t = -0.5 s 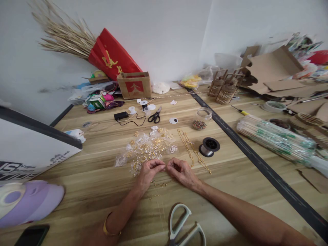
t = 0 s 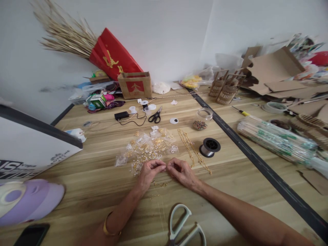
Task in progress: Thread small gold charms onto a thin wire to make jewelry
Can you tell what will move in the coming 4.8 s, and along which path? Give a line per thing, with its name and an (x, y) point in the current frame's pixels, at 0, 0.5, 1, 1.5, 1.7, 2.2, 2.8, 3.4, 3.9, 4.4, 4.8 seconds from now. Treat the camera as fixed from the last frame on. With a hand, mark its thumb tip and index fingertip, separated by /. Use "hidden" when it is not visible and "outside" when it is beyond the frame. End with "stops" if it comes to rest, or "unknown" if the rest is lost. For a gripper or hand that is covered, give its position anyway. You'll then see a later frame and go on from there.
left hand: (166, 168)/(166, 166) (167, 167)/(166, 166) (167, 167)/(166, 166) (167, 168)/(166, 166) (167, 168)/(166, 166) (167, 168)/(166, 167) (165, 166)/(165, 168) (166, 168)/(167, 170) (166, 168)/(166, 170) (165, 166)/(165, 169) (159, 159)/(158, 161)

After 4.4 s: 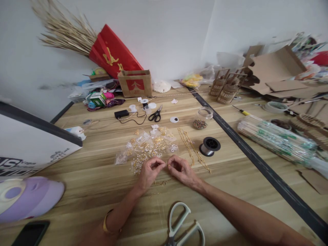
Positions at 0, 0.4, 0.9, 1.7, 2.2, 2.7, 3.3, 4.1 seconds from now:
left hand: (165, 165)/(165, 167) (159, 158)/(158, 160) (162, 162)/(161, 163) (163, 166)/(164, 168) (164, 166)/(165, 168) (161, 165)/(163, 165) (157, 195)/(157, 198) (163, 183)/(162, 184)
right hand: (167, 167)/(169, 167) (167, 167)/(169, 167) (171, 161)/(170, 163) (166, 169)/(168, 169) (166, 168)/(167, 169) (171, 161)/(172, 164) stops

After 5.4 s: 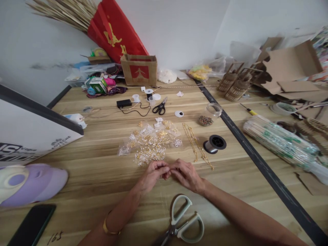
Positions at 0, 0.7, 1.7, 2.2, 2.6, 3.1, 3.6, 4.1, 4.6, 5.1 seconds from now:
right hand: (172, 173)/(168, 171) (172, 172)/(171, 175) (171, 169)/(170, 162) (170, 170)/(169, 167) (170, 170)/(169, 166) (170, 168)/(170, 168) (170, 170)/(170, 172) stops

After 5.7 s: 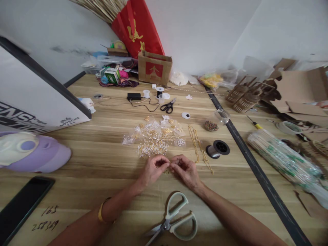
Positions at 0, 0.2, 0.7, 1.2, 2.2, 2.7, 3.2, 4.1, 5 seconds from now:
thin wire strung with small gold charms: (167, 171) (167, 171) (168, 171) (168, 171) (171, 171) (171, 171) (170, 170) (174, 166) (172, 176)
left hand: (169, 164)/(170, 165) (169, 165)/(170, 166) (170, 164)/(171, 169) (170, 165)/(170, 171) (169, 165)/(171, 163) (175, 157)/(175, 157) (174, 155)/(173, 154) (167, 168)/(170, 166) (165, 179)/(165, 182)
right hand: (172, 165)/(172, 164) (172, 166)/(173, 162) (172, 166)/(172, 164) (173, 165)/(172, 164) (179, 158)/(178, 161) (181, 158)/(179, 161) (181, 157)/(180, 161) (181, 159)/(180, 162) (177, 169)/(180, 173)

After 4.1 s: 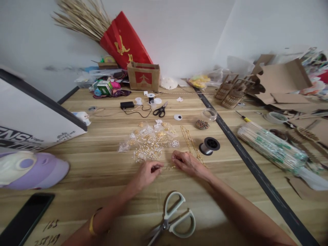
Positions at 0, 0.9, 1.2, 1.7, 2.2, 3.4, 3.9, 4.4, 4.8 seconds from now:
thin wire strung with small gold charms: (168, 167) (167, 177) (167, 178) (169, 177) (170, 177) (171, 175) stops
left hand: (162, 170)/(165, 168) (161, 181)/(161, 184) (160, 183)/(161, 184) (170, 176)/(168, 172) (171, 177)/(170, 178) stops
right hand: (174, 160)/(174, 162) (172, 169)/(175, 173) (171, 171)/(174, 175) (172, 172)/(172, 175) (172, 173)/(173, 175) (178, 172)/(178, 175) (177, 172)/(179, 175) (176, 171)/(177, 173) (177, 170)/(177, 171)

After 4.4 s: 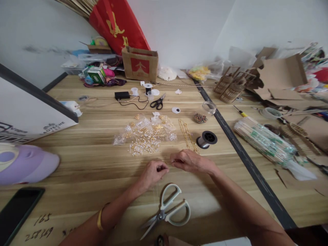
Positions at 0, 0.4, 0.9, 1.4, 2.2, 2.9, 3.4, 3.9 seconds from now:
left hand: (168, 170)/(169, 172) (167, 171)/(167, 173) (167, 170)/(168, 172) (166, 170)/(166, 172) (165, 170)/(166, 172) (167, 170)/(167, 172) (162, 175)/(166, 171) (165, 175)/(165, 175)
right hand: (173, 164)/(173, 166) (174, 163)/(174, 164) (176, 161)/(176, 163) (178, 155)/(173, 153) (173, 169)/(171, 169) (170, 168)/(170, 171) (171, 167)/(173, 171) (172, 166)/(174, 170)

